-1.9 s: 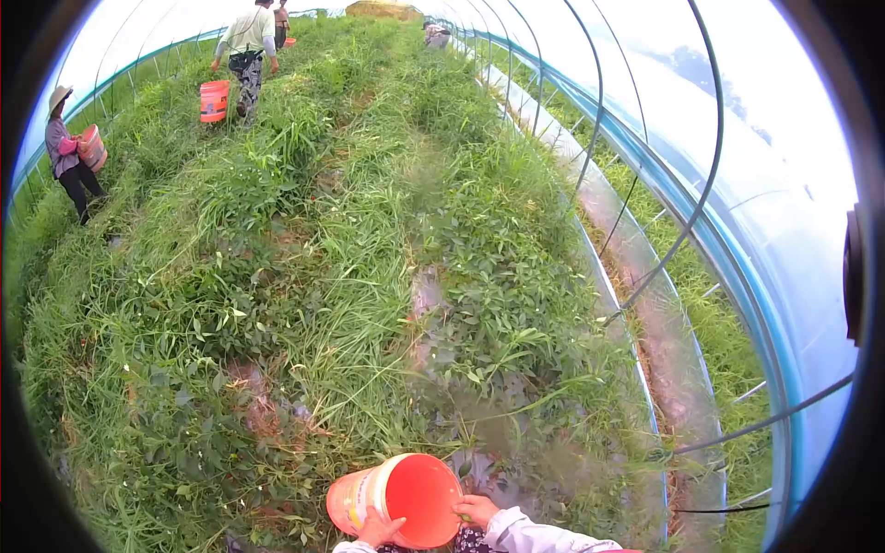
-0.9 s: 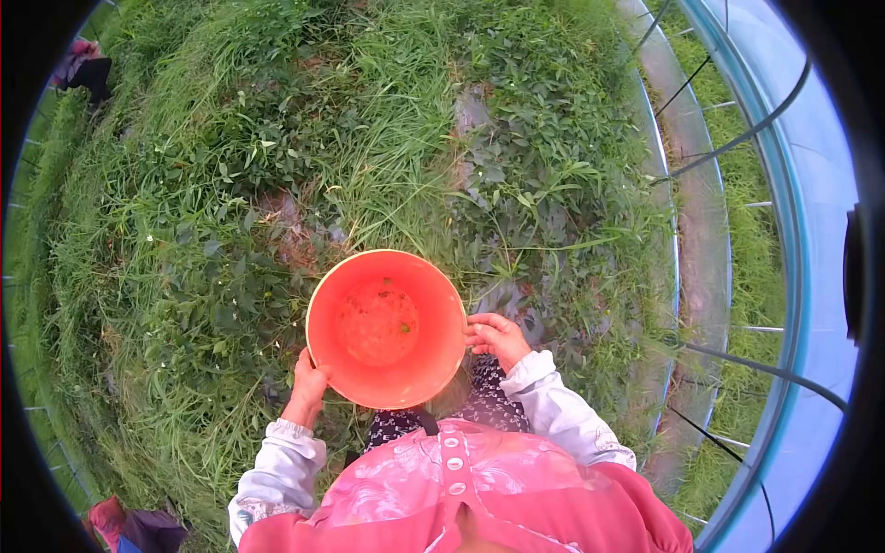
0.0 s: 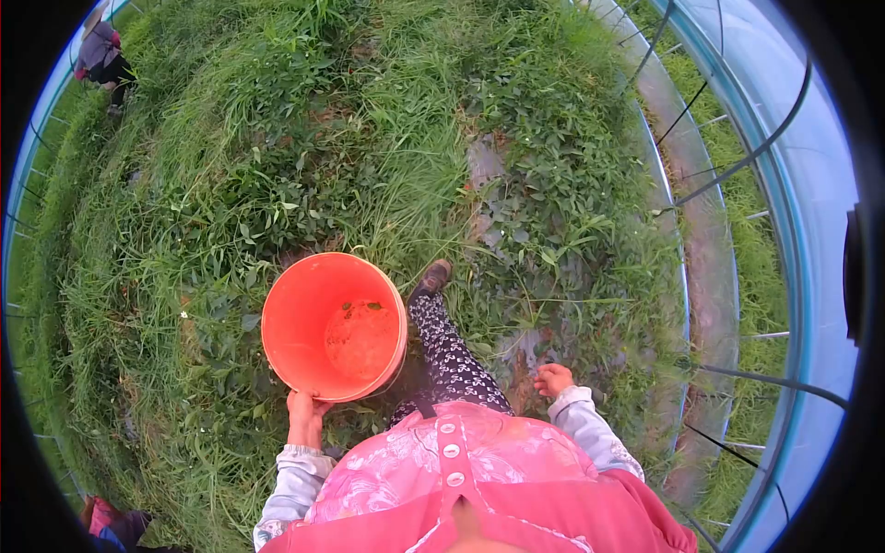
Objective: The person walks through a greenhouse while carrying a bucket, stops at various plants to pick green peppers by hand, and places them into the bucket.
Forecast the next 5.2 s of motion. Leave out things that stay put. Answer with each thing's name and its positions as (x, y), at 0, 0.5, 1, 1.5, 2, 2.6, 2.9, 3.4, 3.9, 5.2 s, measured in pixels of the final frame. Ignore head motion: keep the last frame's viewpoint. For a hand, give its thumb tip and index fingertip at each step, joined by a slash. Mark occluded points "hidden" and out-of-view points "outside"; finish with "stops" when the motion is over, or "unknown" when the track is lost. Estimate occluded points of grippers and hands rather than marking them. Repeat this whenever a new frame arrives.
orange plastic bucket: (335, 326) (349, 208) (330, 128) (330, 70) (373, 51) (373, 24) (380, 8) outside outside outside
small green pepper: (373, 306) (377, 208) (360, 119) (354, 66) (392, 58) (389, 29) (395, 12) outside hidden outside
left hand: (315, 390)/(316, 379) (321, 245)/(321, 243) (302, 156)/(305, 158) (299, 91)/(299, 94) (345, 52)/(346, 58) (356, 24)/(351, 31) (363, 5)/(361, 10) outside outside outside
right hand: (542, 371)/(539, 368) (579, 332)/(576, 334) (509, 179)/(507, 182) (487, 154)/(487, 158) (519, 142)/(516, 148) (515, 41)/(513, 44) (495, 18)/(494, 22) (491, 0)/(490, 4) outside outside

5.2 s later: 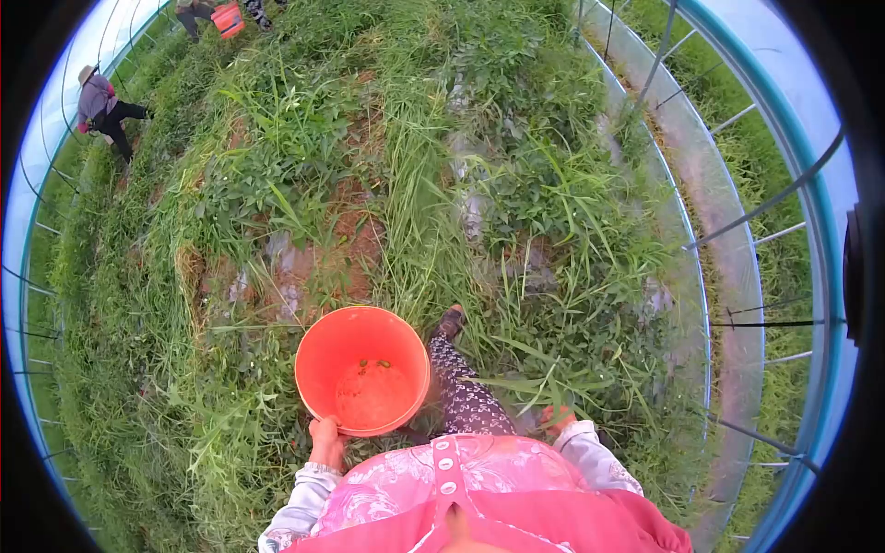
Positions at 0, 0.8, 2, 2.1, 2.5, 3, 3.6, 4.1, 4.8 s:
orange plastic bucket: (362, 371) (340, 128) (356, 45) (351, 40) (330, 24) outside outside outside outside
small green pepper: (384, 365) (366, 123) (374, 48) (371, 41) (346, 23) outside outside outside outside
left hand: (337, 421)/(332, 410) (319, 161)/(318, 163) (338, 46)/(336, 53) (335, 41)/(333, 48) (320, 26)/(317, 33) outside outside outside outside
right hand: (545, 418)/(542, 417) (526, 206)/(523, 208) (492, 78)/(491, 83) (495, 67)/(494, 72) (463, 18)/(463, 21) outside outside outside outside

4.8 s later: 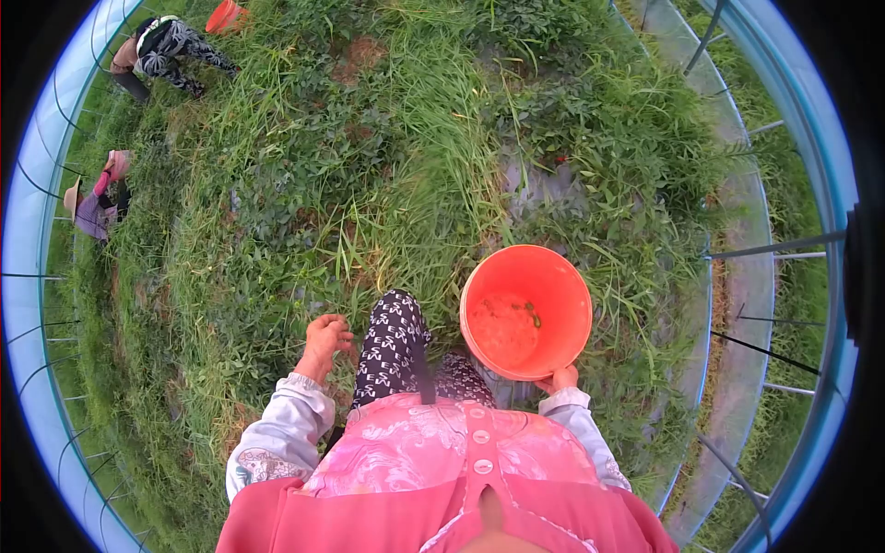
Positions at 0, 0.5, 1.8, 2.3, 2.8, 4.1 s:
orange plastic bucket: (526, 312) (520, 281) (490, 89) (483, 59) (490, 69) (479, 71)
small green pepper: (535, 321) (523, 300) (482, 83) (472, 54) (476, 66) (469, 72)
left hand: (340, 323)/(344, 320) (324, 304)/(329, 305) (312, 188)/(312, 194) (325, 163)/(328, 167) (314, 167)/(316, 177) (357, 157)/(360, 161)
right hand: (552, 361)/(550, 355) (541, 328)/(539, 328) (512, 112)/(509, 118) (504, 75)/(505, 79) (513, 79)/(513, 84) (508, 73)/(512, 79)

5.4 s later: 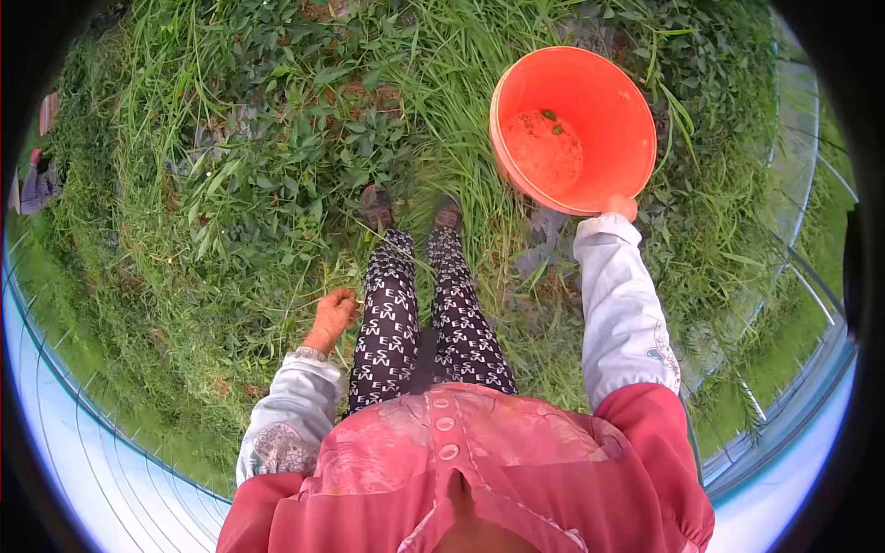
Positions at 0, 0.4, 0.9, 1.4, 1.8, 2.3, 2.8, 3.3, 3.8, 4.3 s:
orange plastic bucket: (573, 131) (578, 129) (576, 147) (579, 155) (585, 160) (581, 161) (584, 161) (588, 153) stops
left hand: (353, 301)/(356, 296) (350, 278)/(354, 275) (361, 210)/(366, 203) (361, 214)/(359, 215) (372, 199)/(372, 198) (376, 203)/(379, 201) (372, 204)/(371, 204) (364, 231)/(360, 220) (343, 234)/(351, 218) (359, 236)/(362, 230)
right hand: (610, 190)/(613, 194) (620, 192)/(623, 195) (620, 202)/(624, 199) (622, 204)/(626, 201) (627, 208)/(631, 207) (629, 208)/(634, 210) (634, 213)/(640, 213) (631, 210)/(639, 209) (627, 210)/(635, 210) (622, 209)/(630, 208)

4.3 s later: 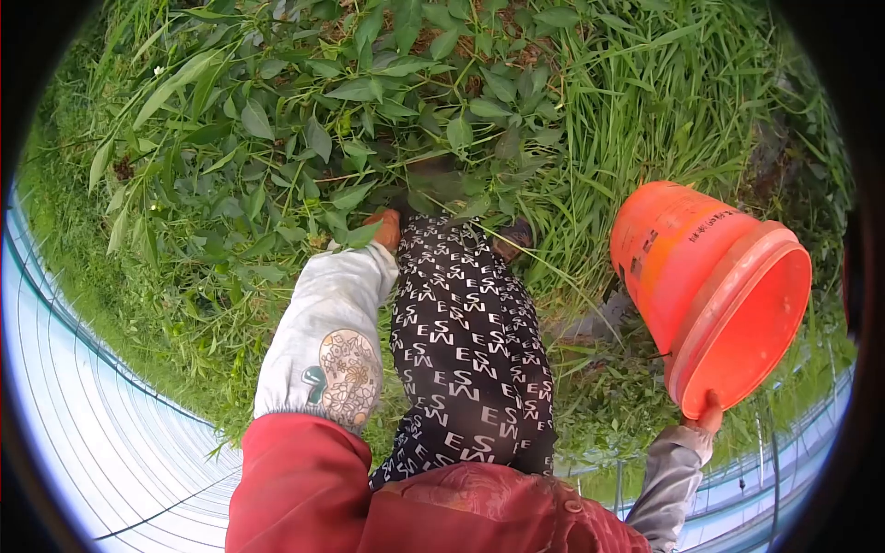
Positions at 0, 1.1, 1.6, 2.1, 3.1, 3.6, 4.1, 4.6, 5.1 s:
orange plastic bucket: (712, 294) (710, 300) (707, 306) (708, 309) (700, 315) (702, 314) stops
left hand: (386, 232)/(392, 222) (388, 267)/(392, 229) (395, 259)/(392, 242) (388, 238)/(381, 230) (398, 255)/(386, 245) (394, 268)/(384, 258) (398, 264)/(388, 255) (413, 242)/(404, 232) (419, 238)/(412, 227)

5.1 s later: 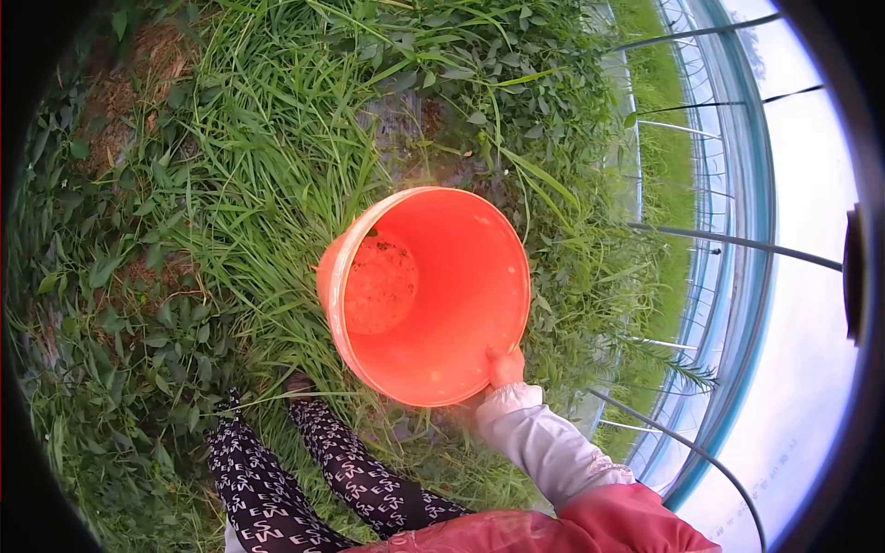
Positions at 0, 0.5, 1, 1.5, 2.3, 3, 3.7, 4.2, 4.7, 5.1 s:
orange plastic bucket: (426, 296) (426, 292) (425, 286) (413, 269) (410, 261) (424, 259) (406, 257) (407, 256) (415, 263) (417, 269)
left hand: (240, 434)/(233, 430) (253, 482)/(246, 477) (193, 443)/(192, 432) (88, 418)/(75, 409) (84, 391)/(90, 399) (97, 369)/(98, 373) (72, 362)/(70, 353) (77, 394)/(70, 386) (41, 314)/(40, 311) (52, 288)/(48, 286)
right hand: (489, 347)/(494, 329) (489, 342)/(493, 328) (485, 343)/(492, 328) (481, 327)/(493, 308) (478, 317)/(490, 300) (494, 314)/(510, 305) (479, 301)/(487, 291) (486, 303)/(493, 291) (482, 313)/(495, 294) (479, 321)/(491, 302)

